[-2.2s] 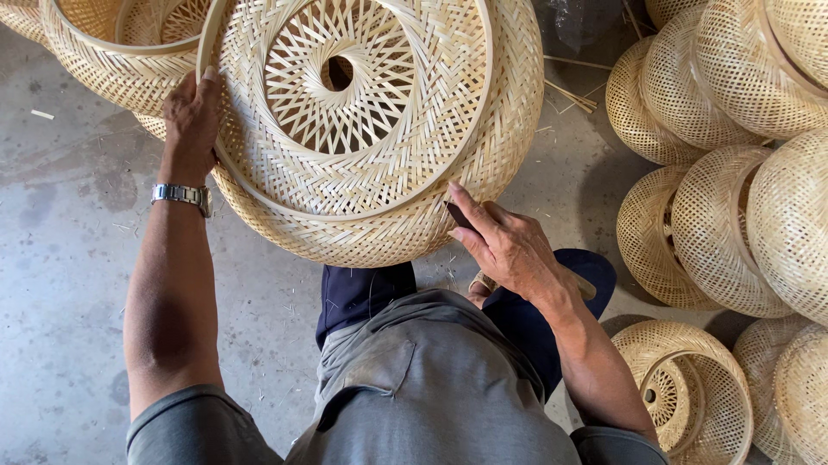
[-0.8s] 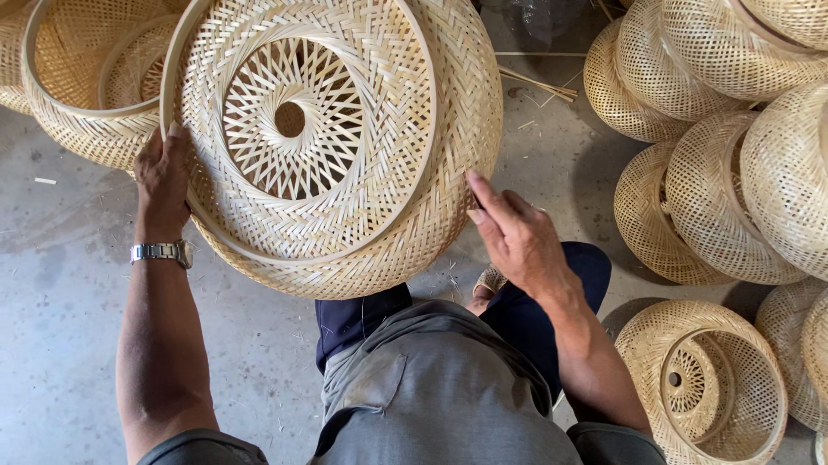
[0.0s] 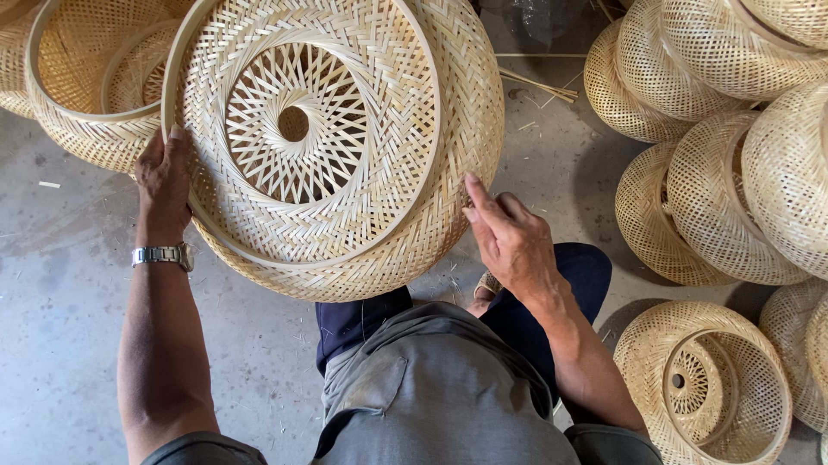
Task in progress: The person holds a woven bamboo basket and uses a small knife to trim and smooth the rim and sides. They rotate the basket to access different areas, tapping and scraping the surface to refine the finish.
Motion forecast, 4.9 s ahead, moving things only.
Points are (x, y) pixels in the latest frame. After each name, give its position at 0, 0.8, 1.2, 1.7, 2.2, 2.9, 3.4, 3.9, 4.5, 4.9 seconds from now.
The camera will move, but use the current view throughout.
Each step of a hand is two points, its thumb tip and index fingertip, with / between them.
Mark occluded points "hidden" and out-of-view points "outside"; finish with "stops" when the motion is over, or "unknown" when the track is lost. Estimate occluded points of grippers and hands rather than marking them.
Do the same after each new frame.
round woven bamboo basket: (330, 132) (331, 131) (333, 127) (346, 115) (351, 113) (345, 108) (351, 113) (381, 120) (378, 109) (361, 123)
small knife with wooden handle: (510, 243) (512, 233) (552, 207) (501, 255) (495, 251) (523, 239) (501, 262) (571, 197) (576, 194) (557, 216)
left hand: (176, 129)/(185, 120) (175, 126)/(185, 117) (174, 116)/(183, 105) (190, 106)/(196, 125) (196, 103)/(176, 102) (190, 107)/(187, 115) (196, 122)/(199, 126) (266, 232)/(255, 201) (169, 77)/outside (183, 64)/(171, 12)
right hand: (468, 217)/(469, 176) (460, 212)/(459, 157) (510, 156)/(515, 118) (437, 259)/(420, 202) (432, 257)/(413, 209) (505, 177)/(515, 142) (503, 199)/(483, 182) (574, 158)/(561, 116) (574, 163)/(555, 138) (565, 172)/(545, 131)

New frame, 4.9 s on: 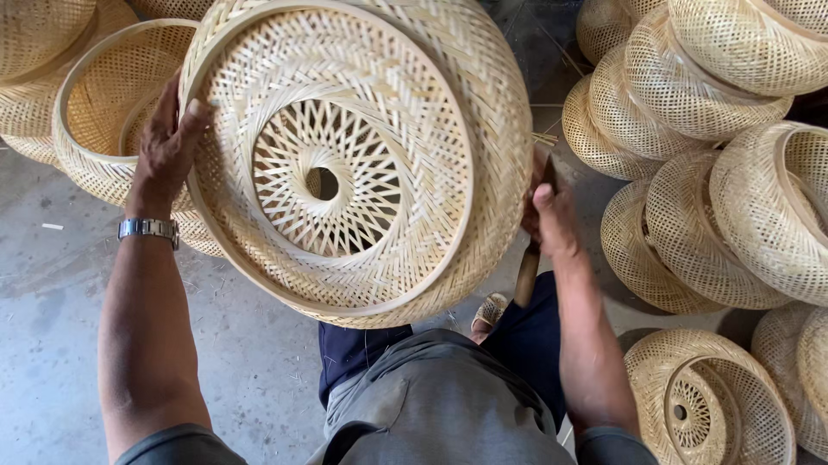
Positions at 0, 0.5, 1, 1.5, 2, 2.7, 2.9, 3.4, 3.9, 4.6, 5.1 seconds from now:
round woven bamboo basket: (354, 155) (331, 161) (326, 162) (327, 143) (332, 131) (335, 129) (337, 126) (330, 130) (321, 133) (323, 122) (324, 115)
small knife with wooden handle: (537, 235) (512, 249) (493, 246) (482, 304) (478, 268) (505, 191) (506, 187) (492, 257) (465, 263) (488, 244) (487, 243)
left hand: (199, 108)/(189, 65) (168, 140)/(168, 123) (172, 161)/(178, 151) (175, 144)/(191, 141) (182, 134)/(191, 134) (225, 209)/(230, 197) (220, 213)/(219, 195) (231, 223)/(215, 203) (229, 231)/(205, 217) (230, 218)/(211, 207) (232, 205)/(211, 203)
right hand: (539, 195)/(521, 160) (494, 204)/(488, 160) (491, 179)/(472, 167) (481, 261)/(468, 261) (474, 223)/(462, 207) (482, 156)/(478, 122) (485, 152)/(481, 120) (465, 225)/(461, 204) (438, 239)/(442, 196) (469, 205)/(475, 183) (466, 203)/(471, 181)

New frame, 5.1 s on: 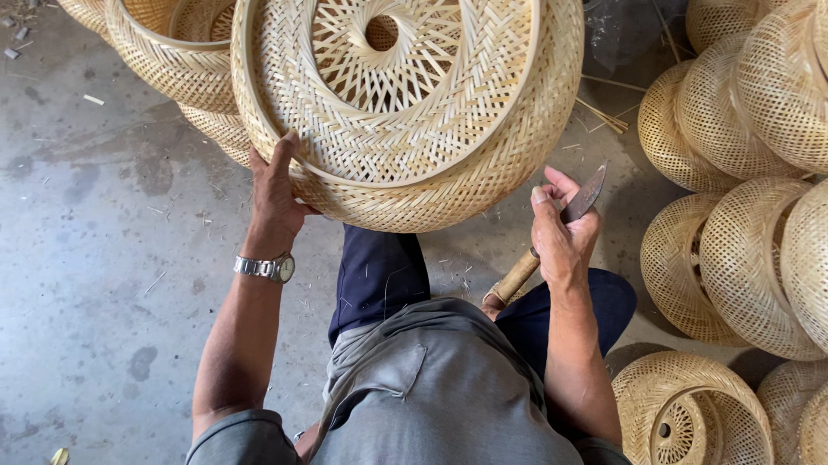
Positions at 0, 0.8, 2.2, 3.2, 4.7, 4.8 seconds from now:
round woven bamboo basket: (406, 62) (422, 78) (502, 144) (577, 150) (536, 153) (537, 153)
small knife with wooden handle: (547, 242) (480, 142) (593, 183) (648, 261) (592, 303) (588, 301)
left hand: (292, 139)/(264, 131) (329, 160)/(264, 142) (399, 176)/(384, 142) (441, 122)/(467, 118) (421, 137)/(438, 147) (419, 138)/(437, 147)
right hand: (538, 195)/(546, 172) (415, 137)/(426, 67) (564, 144)/(591, 105) (664, 214)/(670, 180) (533, 276)/(575, 217) (531, 275)/(572, 214)

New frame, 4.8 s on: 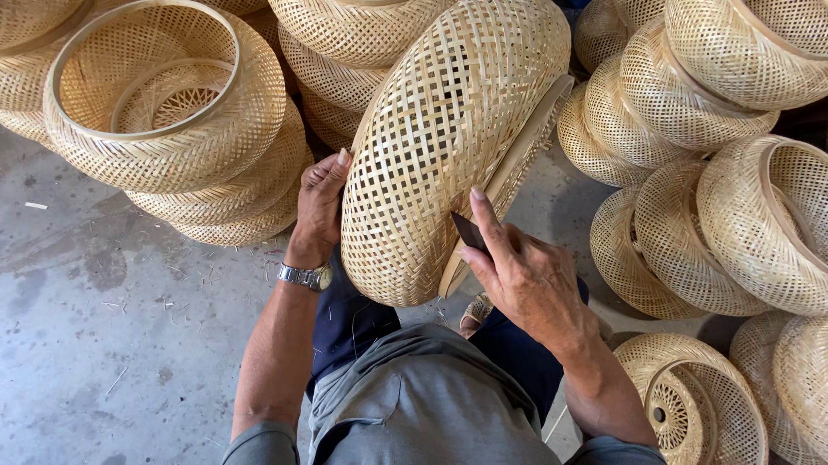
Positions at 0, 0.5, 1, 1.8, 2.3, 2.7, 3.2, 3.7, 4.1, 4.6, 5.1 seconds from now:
round woven bamboo basket: (453, 149) (452, 147) (449, 150) (430, 139) (427, 136) (427, 138) (427, 135) (428, 139) (431, 141) (423, 139) (427, 145)
small knife with wooden handle: (512, 269) (511, 275) (528, 258) (492, 251) (508, 250) (483, 250) (494, 254) (494, 251) (494, 254) (524, 250) (498, 255)
left hand: (343, 155)/(363, 160) (341, 155)/(361, 157) (338, 161)/(356, 168) (314, 161)/(336, 164) (318, 158)/(339, 162) (334, 146)/(354, 143) (336, 136)/(355, 135) stops
right hand: (463, 257)/(478, 193) (458, 253)/(454, 202) (486, 223)/(482, 193) (443, 242)/(449, 181) (456, 226)/(452, 185) (438, 245)/(442, 183) (449, 246)/(453, 188) (447, 250)/(440, 199) (441, 252)/(427, 210) (489, 226)/(490, 181) (441, 249)/(430, 206)

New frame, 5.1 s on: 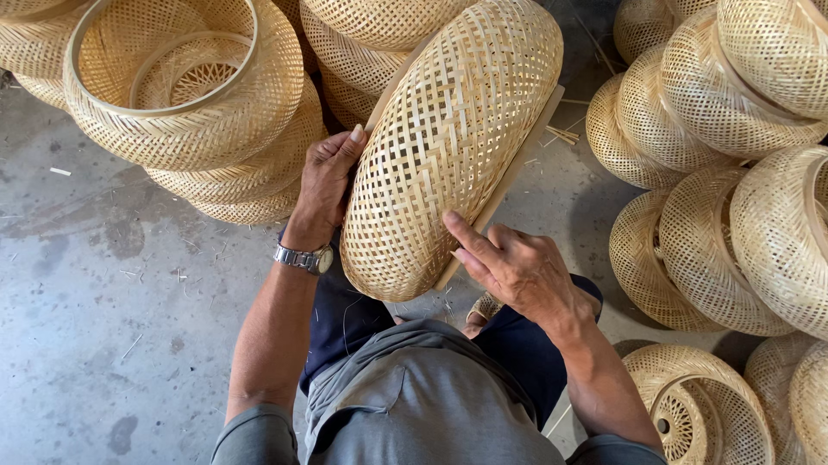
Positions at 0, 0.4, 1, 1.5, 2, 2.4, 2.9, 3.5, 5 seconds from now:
round woven bamboo basket: (450, 149) (445, 151) (454, 156) (452, 152) (450, 158) (452, 159) (445, 157) (445, 159) (431, 161)
small knife with wooden handle: (517, 269) (517, 294) (511, 290) (551, 251) (563, 251) (549, 256) (541, 259) (554, 250) (534, 259)
left hand: (358, 132)/(376, 135) (352, 130)/(369, 139) (374, 149)/(391, 152) (390, 152)/(401, 168) (389, 149)/(402, 172) (399, 147)/(409, 168) (397, 146)/(405, 158) (395, 147)/(404, 156) (373, 146)/(382, 149)
right hand: (458, 257)/(450, 214) (448, 285)/(427, 259) (473, 269)/(490, 213) (480, 244)/(468, 181) (490, 242)/(464, 202) (492, 236)/(480, 194) (484, 246)/(486, 181) (473, 240)/(449, 193) (466, 248)/(445, 214)

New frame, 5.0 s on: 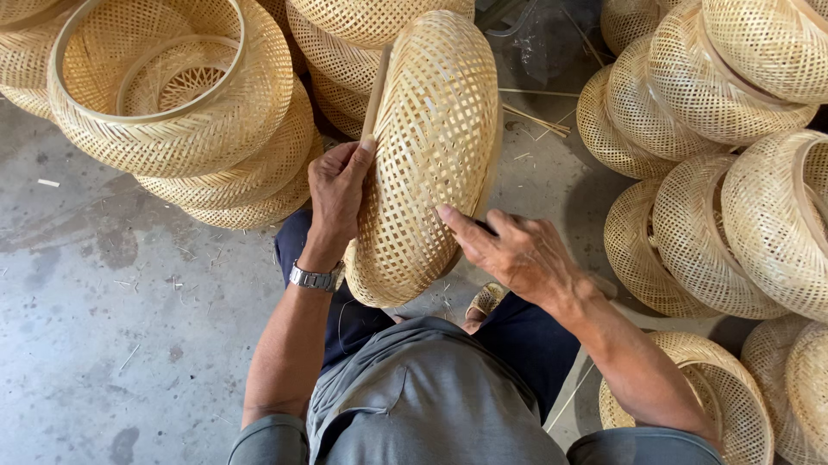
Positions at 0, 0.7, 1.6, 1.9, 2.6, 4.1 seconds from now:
small knife with wooden handle: (533, 254) (521, 273) (551, 238) (578, 242) (589, 245) (486, 274)
left hand: (368, 145)/(377, 147) (346, 142)/(361, 143) (365, 143)/(380, 144) (373, 139)/(388, 147) (382, 143)/(394, 148) (347, 144)/(363, 146)
right hand: (464, 245)/(442, 211) (480, 256)/(489, 197) (460, 239)/(434, 175) (498, 219)/(439, 177) (496, 226)/(444, 176) (440, 252)/(434, 199)

